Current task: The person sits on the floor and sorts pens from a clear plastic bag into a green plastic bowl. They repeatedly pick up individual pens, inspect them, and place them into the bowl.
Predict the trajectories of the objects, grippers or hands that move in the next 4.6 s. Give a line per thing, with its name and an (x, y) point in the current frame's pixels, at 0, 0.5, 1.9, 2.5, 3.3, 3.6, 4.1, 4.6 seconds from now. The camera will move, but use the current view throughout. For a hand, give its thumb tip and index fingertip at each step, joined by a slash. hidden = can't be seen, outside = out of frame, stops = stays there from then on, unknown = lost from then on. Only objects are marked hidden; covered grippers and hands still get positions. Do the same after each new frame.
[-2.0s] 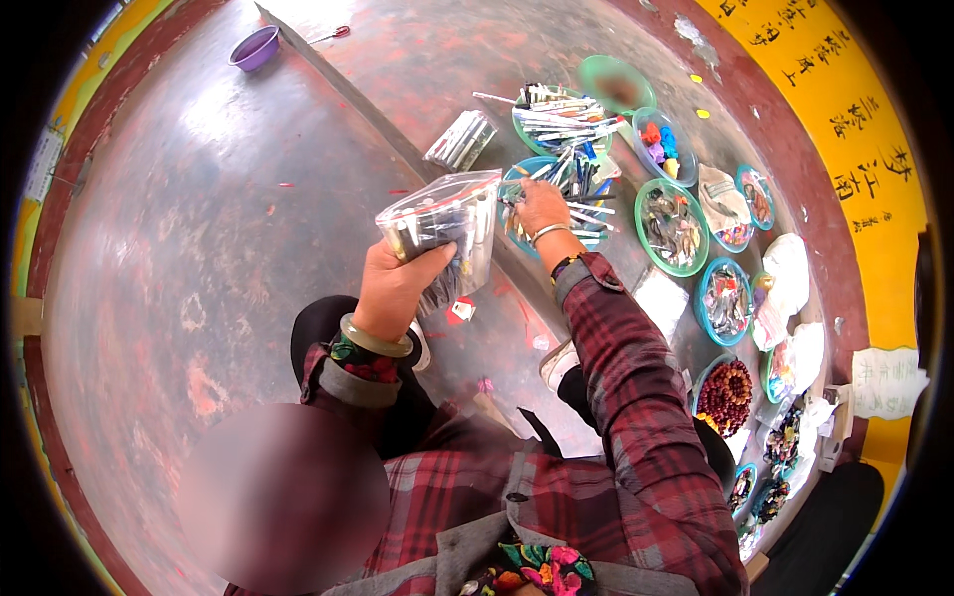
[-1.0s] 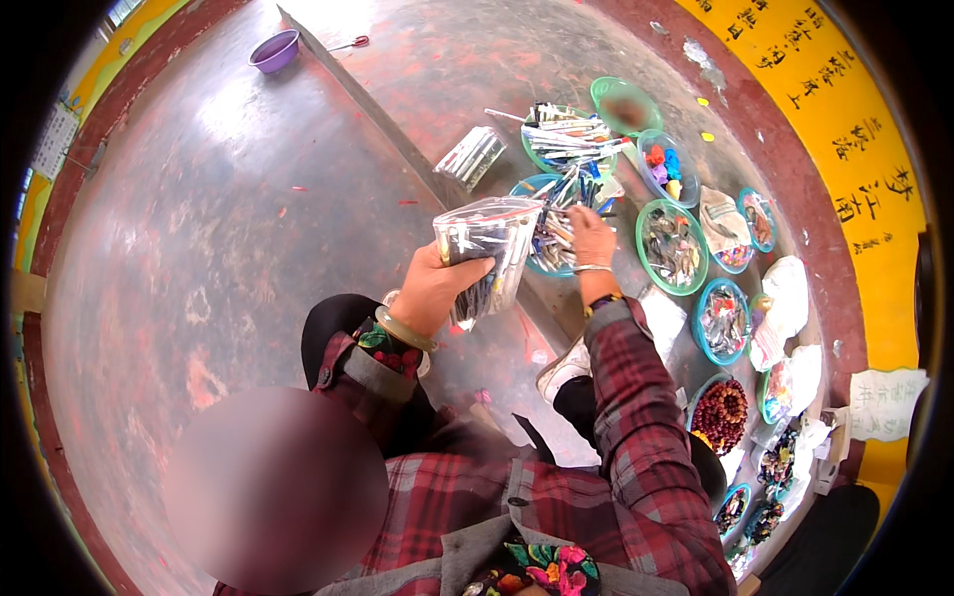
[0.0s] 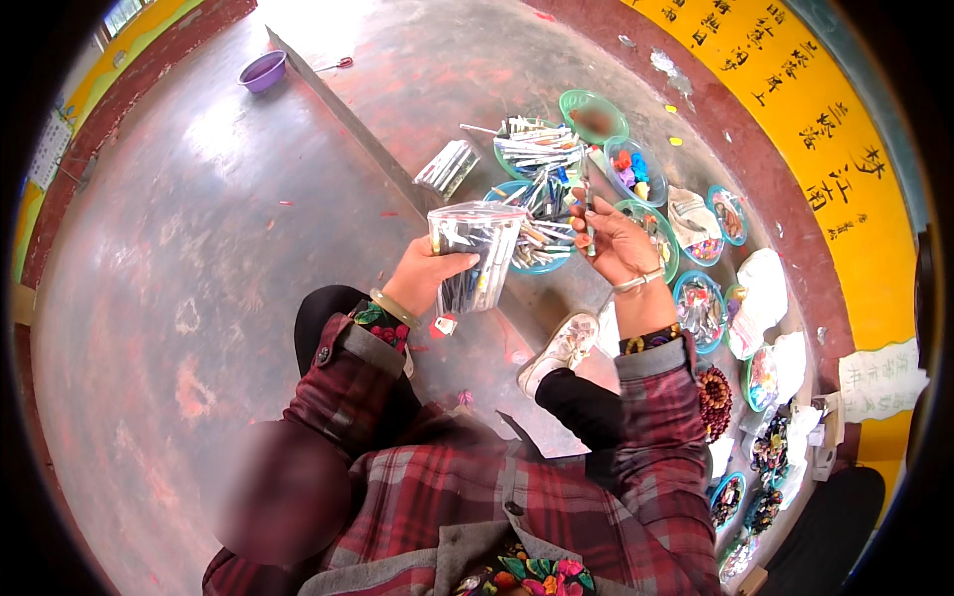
clear zip bag of pens: (474, 256) (489, 278) (514, 322) (527, 336) (531, 340) (530, 336) (529, 341) (521, 346)
patterned pen with red tip: (587, 201) (603, 247) (603, 281) (596, 297) (553, 327) hidden hidden hidden
left hand: (474, 259)/(482, 237) (487, 282)/(498, 260) (515, 330)/(525, 315) (527, 335)/(535, 331) (532, 336)/(538, 336) (532, 329)/(538, 331) (534, 335)/(542, 334) (528, 329)/(543, 326)
right hand: (590, 209)/(580, 193) (648, 272)/(632, 248) (659, 257)/(641, 259) (624, 277)/(618, 277) (578, 303)/(581, 302) (577, 298)/(578, 291) (576, 300)/(578, 302) (563, 321)/(563, 307)

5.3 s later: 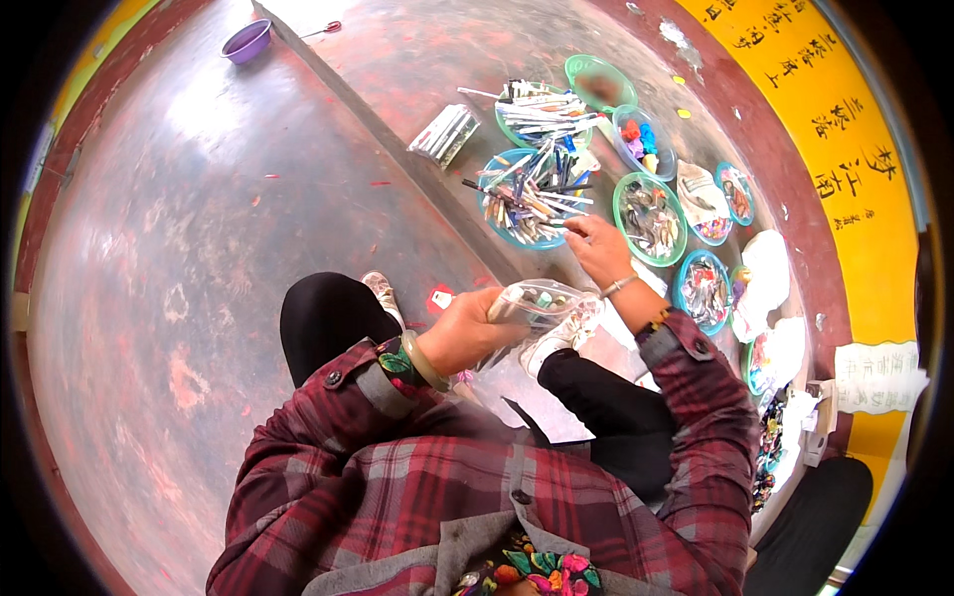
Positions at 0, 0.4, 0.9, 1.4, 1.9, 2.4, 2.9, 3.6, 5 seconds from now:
clear zip bag of pens: (529, 316) (511, 288) (511, 284) (498, 290) (503, 289) (506, 295) (505, 301) (500, 302) (532, 324)
blue pen: hidden hidden (538, 226) (613, 216) (601, 225) (563, 230) (537, 244) (498, 287) hidden
left hand: (526, 332)/(535, 307) (512, 308)/(518, 279) (513, 298)/(519, 274) (501, 290)/(510, 269) (504, 298)/(516, 271) (508, 301)/(517, 278) (512, 305)/(520, 285) (508, 298)/(517, 280) (523, 339)/(530, 314)
right hand: (566, 235)/(565, 226) (518, 193)/(520, 199) (534, 215)/(532, 219) (622, 205)/(621, 197) (623, 205)/(628, 179) (601, 198)/(595, 178) (546, 222)/(558, 194) (507, 253)/(500, 237) (545, 222)/(545, 216)

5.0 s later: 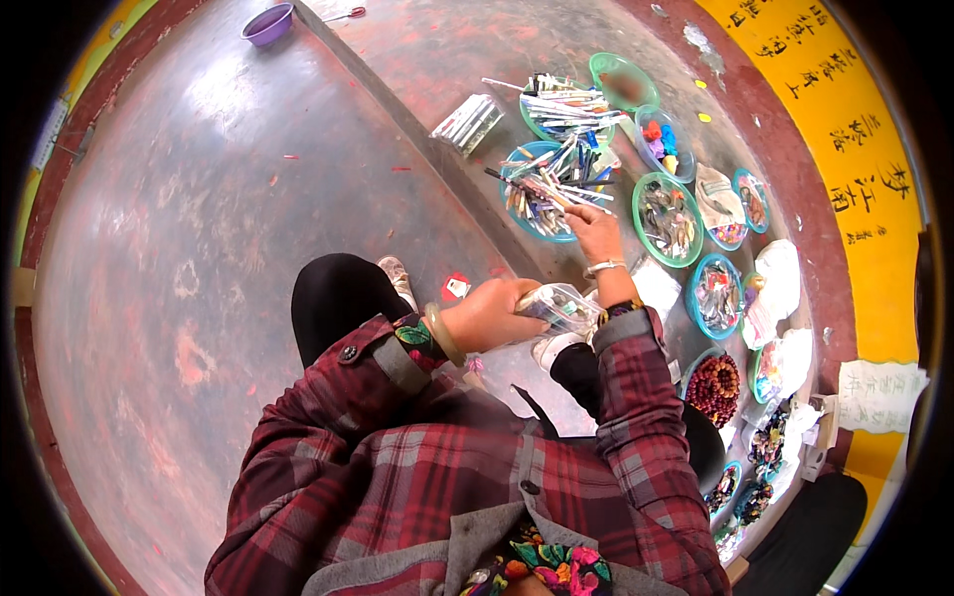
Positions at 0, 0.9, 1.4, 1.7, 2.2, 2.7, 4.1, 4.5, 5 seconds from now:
clear zip bag of pens: (552, 313) (540, 283) (521, 286) (526, 297) (525, 292) (520, 288) (490, 247) (495, 250) (502, 253)
black pen: (508, 180) (539, 181) (646, 206) (626, 225) (608, 233) (566, 249) hidden hidden hidden
left hand: (542, 327)/(550, 304) (536, 299)/(539, 274) (527, 283)/(537, 266) (530, 295)/(543, 275) (532, 290)/(545, 269) (527, 278)/(540, 262) (498, 234)/(504, 218) (502, 235)/(503, 225) (510, 241)/(514, 228)
right hand: (567, 215)/(567, 209) (540, 190)/(538, 185) (657, 194)/(679, 164) (652, 200)/(668, 172) (628, 206)/(645, 172) (583, 224)/(588, 196) (607, 228)/(607, 221) (594, 236)/(600, 231) (588, 224)/(590, 228)

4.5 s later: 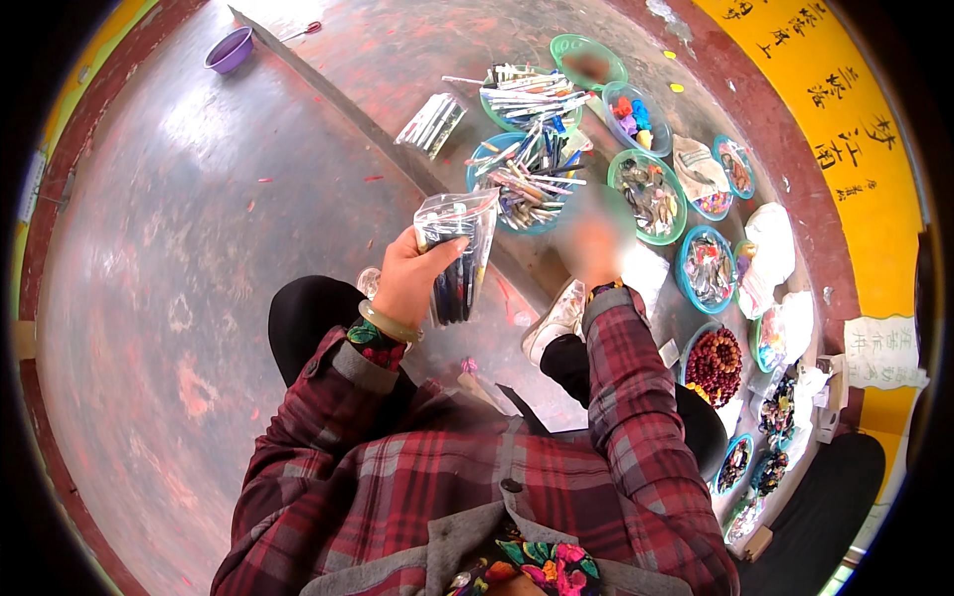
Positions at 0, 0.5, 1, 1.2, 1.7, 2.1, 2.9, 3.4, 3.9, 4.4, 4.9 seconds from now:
clear zip bag of pens: (456, 255) (465, 256) (462, 262) (466, 264) (468, 262) (466, 267) (479, 287) (482, 293) (485, 298) (484, 295) (479, 290)
white pen with translucent cap: hidden (558, 213) (592, 218) (604, 215) (569, 243) (578, 241) (606, 228) (581, 225) (570, 238) (532, 264) (503, 286)
left hand: (460, 239)/(462, 228) (471, 244)/(474, 229) (469, 246)/(473, 235) (473, 250)/(477, 238) (472, 250)/(479, 234) (463, 251)/(475, 231) (471, 277)/(488, 251) (480, 288)/(497, 263) (483, 298)/(502, 273) (480, 286)/(496, 265) (475, 279)/(490, 257)
right hand: (571, 222)/(577, 217) (563, 211)/(566, 215) (619, 219)/(622, 220) (637, 221)/(637, 220) (578, 218)/(574, 217) (581, 225)/(572, 211) (634, 200)/(631, 178) (614, 201)/(630, 163) (590, 210)/(598, 167) (559, 225)/(559, 194) (530, 244)/(528, 231)

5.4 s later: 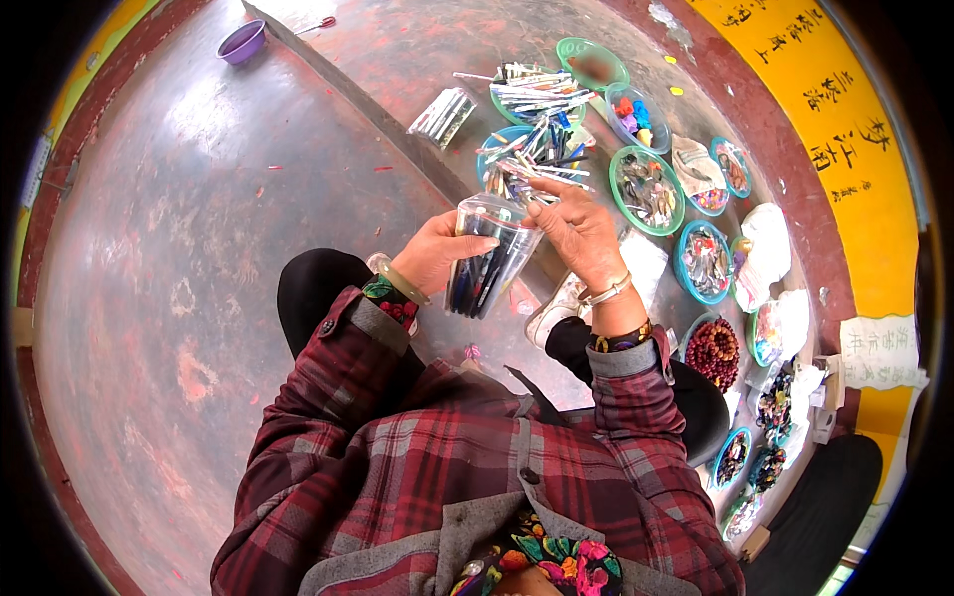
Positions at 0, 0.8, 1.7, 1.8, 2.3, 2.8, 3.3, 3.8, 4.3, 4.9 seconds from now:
clear zip bag of pens: (490, 256) (489, 239) (482, 232) (482, 231) (500, 246) (503, 249) (498, 248) (504, 263) (506, 274) (509, 278)
green pen: hidden hidden hidden hidden hidden (575, 208) (632, 166) (576, 181) (549, 203) (531, 214)
left hand: (489, 241)/(501, 224) (477, 217)/(487, 199) (484, 238)/(488, 212) (482, 238)/(487, 211) (494, 260)/(507, 217) (498, 262)/(510, 227) (493, 255)/(503, 230) (503, 269)/(514, 244) (510, 274)/(519, 251) (509, 252)/(523, 251)
right hand: (532, 215)/(529, 214) (504, 247)/(496, 230) (503, 242)/(495, 237) (518, 240)/(505, 236) (583, 205)/(586, 207) (597, 204)/(594, 205) (682, 172)/(677, 168) (645, 143)/(634, 134) (598, 153)/(587, 146) (556, 172)/(558, 163)

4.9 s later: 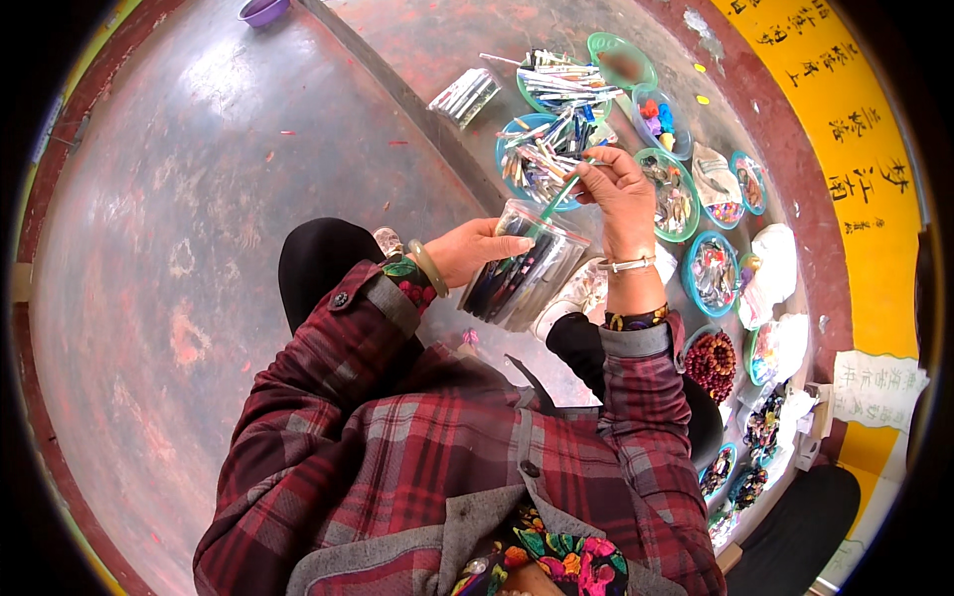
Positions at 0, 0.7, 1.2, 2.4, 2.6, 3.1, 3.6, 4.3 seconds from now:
clear zip bag of pens: (522, 268) (517, 257) (481, 193) (479, 195) (484, 199) (498, 204) (503, 224) (514, 248)
green pen: (553, 206) (511, 245) (464, 183) (468, 185) (473, 190) (481, 192) (491, 211) (505, 240)
white and grey pen: hidden hidden hidden (561, 200) (591, 194) (603, 213) (619, 151) (597, 191)
left hand: (526, 242)/(539, 242) (517, 229)/(533, 228) (477, 176)/(487, 167) (481, 171)/(488, 164) (487, 175)/(494, 169) (490, 182)/(500, 180) (504, 200)/(515, 195) (520, 237)/(533, 228)
right hand: (584, 165)/(586, 157) (536, 187)/(538, 180) (615, 177)/(613, 169) (583, 208)/(584, 207) (628, 211)/(625, 209) (622, 189)/(611, 189) (623, 166)/(612, 154) (659, 195)/(651, 183)

